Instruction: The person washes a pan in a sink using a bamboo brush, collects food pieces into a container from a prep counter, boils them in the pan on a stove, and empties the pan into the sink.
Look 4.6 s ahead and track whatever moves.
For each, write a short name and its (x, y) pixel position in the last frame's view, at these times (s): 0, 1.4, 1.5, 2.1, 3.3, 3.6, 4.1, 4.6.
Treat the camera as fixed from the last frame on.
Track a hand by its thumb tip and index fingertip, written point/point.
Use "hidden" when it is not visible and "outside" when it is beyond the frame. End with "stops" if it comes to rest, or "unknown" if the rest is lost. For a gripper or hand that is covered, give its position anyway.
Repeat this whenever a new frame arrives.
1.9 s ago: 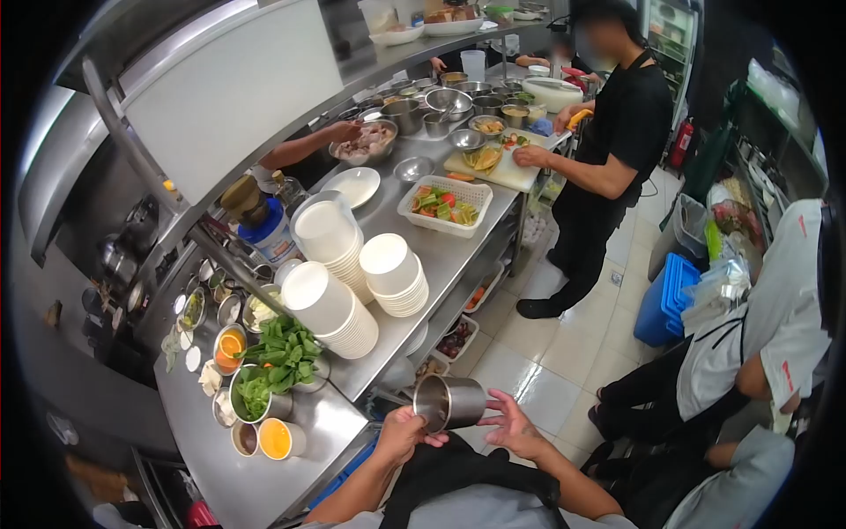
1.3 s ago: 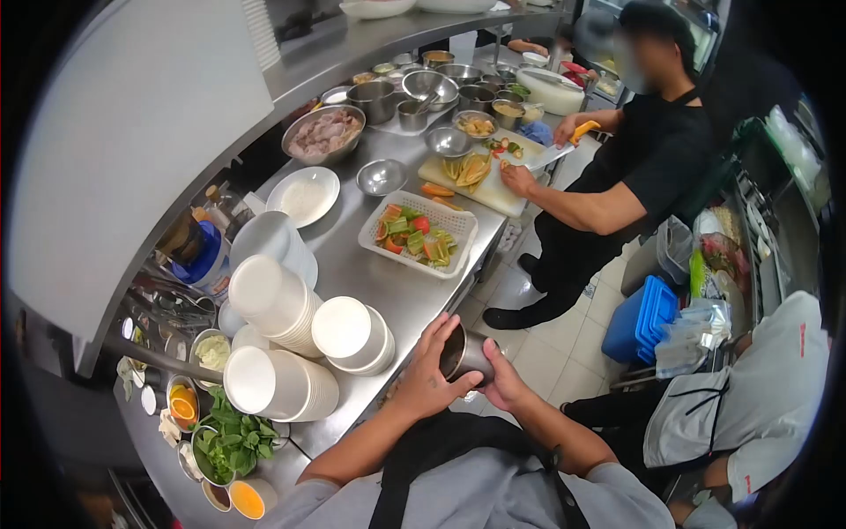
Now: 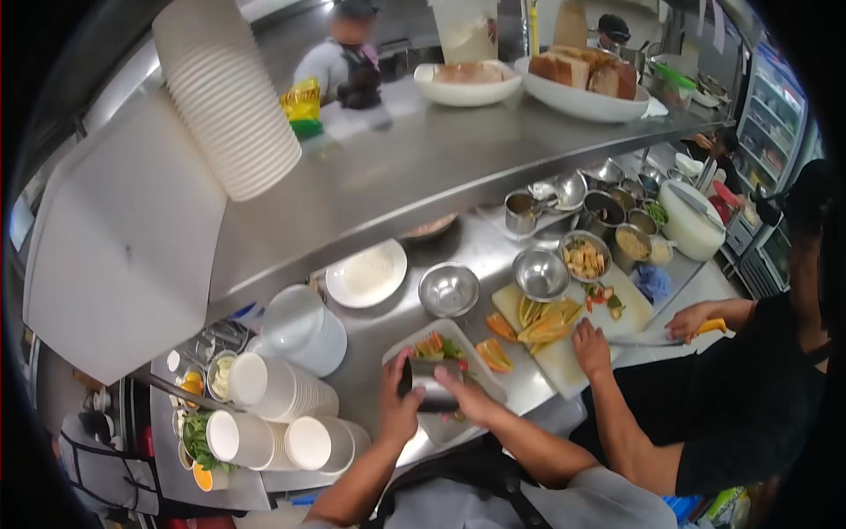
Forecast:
small steel cup: (430, 385) (373, 380) (375, 368) (401, 347) (411, 357) (411, 360) (411, 364) (448, 320)
left hand: (420, 389)/(407, 350) (404, 397)/(344, 364) (410, 384)/(348, 354) (437, 364)/(377, 333) (446, 372)/(385, 347) unknown
right hand: (439, 368)/(431, 363) (595, 209)/(597, 201) (599, 203)/(602, 193) (634, 282)/(626, 277) (648, 312)/(642, 312) (649, 314)/(642, 315) (650, 306)/(645, 308) (669, 316)/(666, 321)

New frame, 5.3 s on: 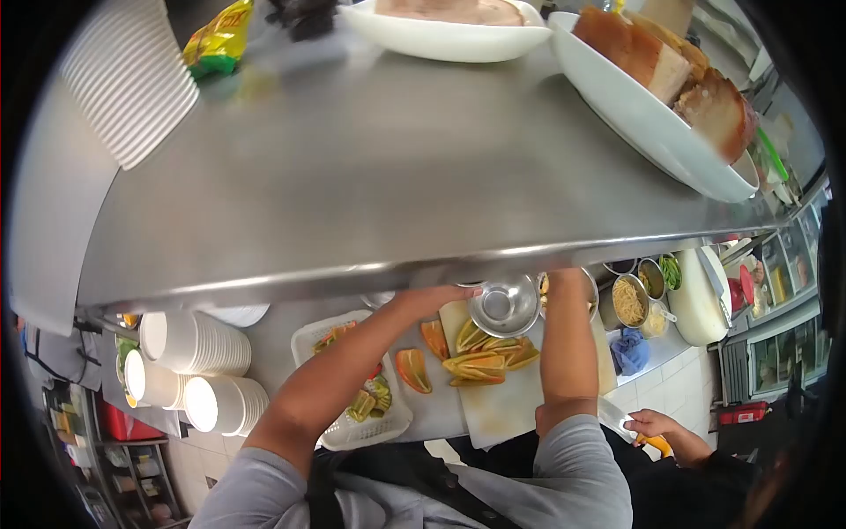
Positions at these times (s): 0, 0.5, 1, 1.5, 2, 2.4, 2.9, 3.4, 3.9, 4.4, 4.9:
small steel cup: (468, 282) (287, 344) (150, 470) (148, 467) (102, 389) (81, 320) (115, 269) (141, 269) stops
left hand: (485, 292)/(465, 262) (289, 390)/(236, 324) (153, 495)/(122, 469) (143, 483)/(128, 456) (134, 479)/(136, 478) (113, 448)/(113, 444) (101, 414)/(102, 409) (95, 383)/(97, 378) (111, 367)/(113, 364) (123, 373)/(124, 377) (119, 360)/(121, 358)
right hand: (536, 224)/(533, 212) (256, 380)/(243, 361) (124, 472)/(122, 464) (138, 462)/(143, 463) (94, 389)/(98, 391) (76, 337)/(78, 340) (103, 277)/(109, 274) (129, 273)/(133, 271) (125, 271)/(129, 269) (91, 346)/(95, 346) (83, 360)/(82, 346)

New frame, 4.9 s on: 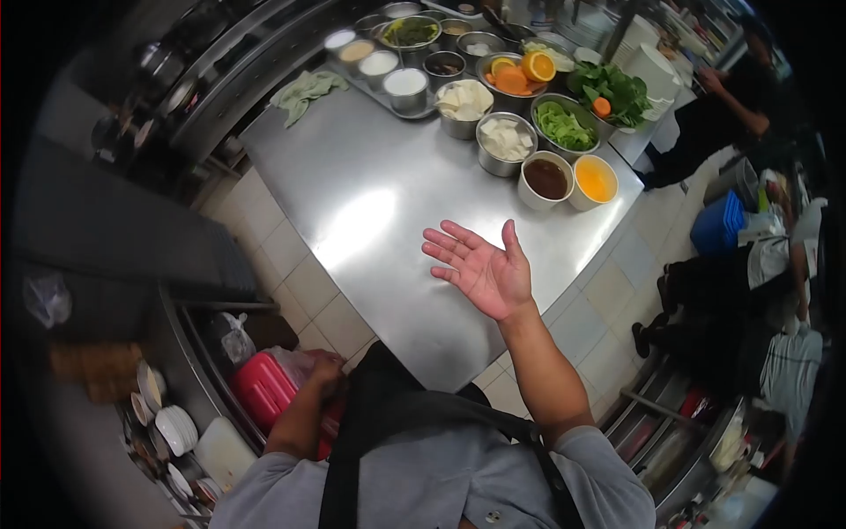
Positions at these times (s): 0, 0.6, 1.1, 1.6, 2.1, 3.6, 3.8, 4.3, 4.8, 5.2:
frying pan with white food pieces: (181, 95) (181, 95) (181, 95) (181, 95) (181, 95) (171, 97) (164, 99) stops
left hand: (345, 361)/(340, 360) (291, 330)/(291, 329) (264, 356)/(268, 362) (217, 241)/(220, 245) (187, 189)/(189, 194) (154, 133)/(156, 136) (146, 133)/(151, 137) (114, 155)/(116, 156) (109, 160)/(113, 162) (103, 162)/(108, 155)
right hand: (511, 217)/(446, 223) (377, 238)/(391, 221) (363, 217)/(376, 198) (258, 117)/(268, 101) (192, 108)/(198, 100) (145, 103)/(147, 101) (139, 113)/(140, 111) (131, 117)/(133, 115) (117, 138)/(118, 139) (103, 155)/(105, 156)

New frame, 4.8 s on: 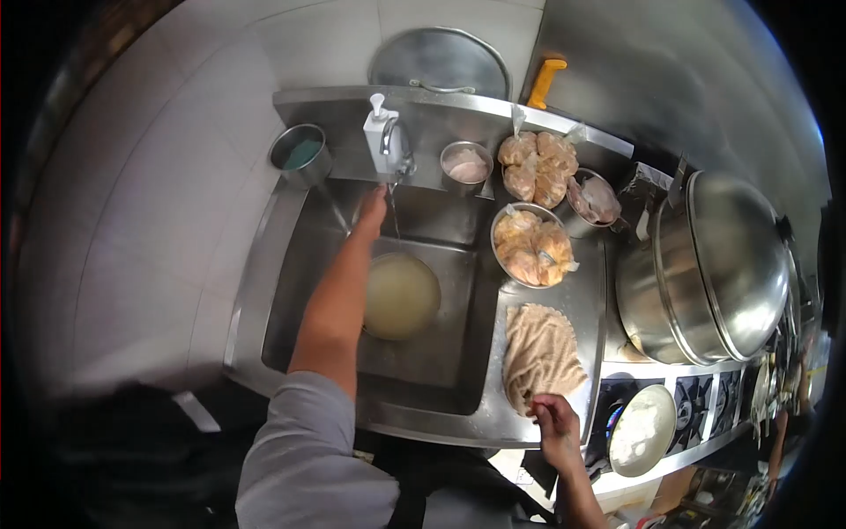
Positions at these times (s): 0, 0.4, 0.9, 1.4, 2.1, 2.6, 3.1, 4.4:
bamboo wok brush: hidden hidden hidden (146, 29) outside outside (476, 40) (401, 322)
left hand: (382, 185)/(385, 193) (367, 187)/(400, 190) (385, 213)/(399, 213) (386, 206)/(382, 207) unknown
right hand: (540, 407)/(538, 401) (393, 201)/(393, 198) (385, 219)/(384, 217) (389, 200)/(390, 198) (509, 383)/(529, 362) (535, 377)/(542, 381) (483, 377)/(505, 347) (410, 358)/(418, 334)

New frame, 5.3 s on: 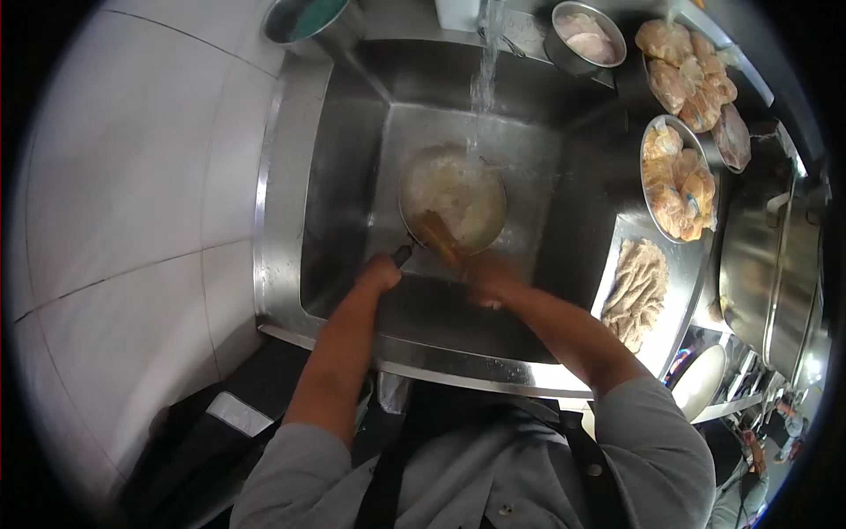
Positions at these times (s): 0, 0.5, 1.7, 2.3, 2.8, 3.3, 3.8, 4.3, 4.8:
bamboo wok brush: (449, 249) (455, 217) (448, 244) (476, 246) (470, 243) (471, 227) (489, 244) (471, 240) (502, 213)
right hand: (475, 286)/(464, 253) (481, 260)/(470, 226) (472, 274)/(466, 236) (489, 267)/(480, 243) (495, 270)/(480, 245) (492, 261)/(471, 222) (515, 274)/(500, 248) (490, 280)/(479, 245) (506, 256)/(502, 226)

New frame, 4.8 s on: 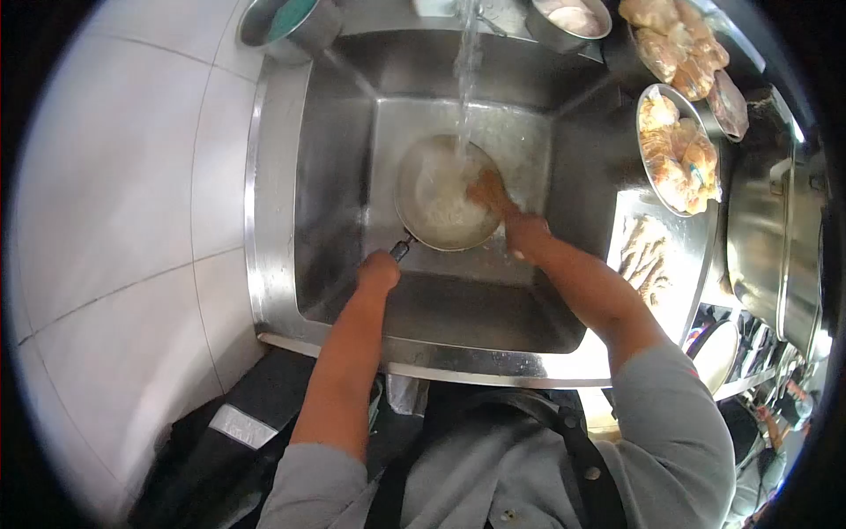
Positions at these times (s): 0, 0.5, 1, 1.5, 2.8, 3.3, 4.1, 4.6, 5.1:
worn black-handled frying pan: (451, 193) (451, 193) (451, 191) (452, 192) (452, 190) (454, 190) (488, 172) (466, 148) (461, 154)
bamboo wok brush: (498, 201) (481, 193) (424, 220) (447, 229) (433, 210) (495, 219) (572, 195) (483, 220) (512, 157)
left hand: (388, 266)/(383, 266) (390, 272)/(385, 268) (389, 270)/(386, 270) (394, 270)/(388, 269) (392, 263)/(387, 263) (393, 266)/(389, 268) (490, 253)/(472, 262) (450, 288)/(434, 280) (448, 285)/(435, 277)
right hand: (506, 244)/(500, 214) (502, 229)/(492, 200) (425, 253)/(435, 208) (470, 262)/(462, 221) (432, 250)/(437, 210) (501, 263)/(494, 222) (570, 246)/(589, 220) (504, 266)/(492, 218) (533, 213)/(516, 173)

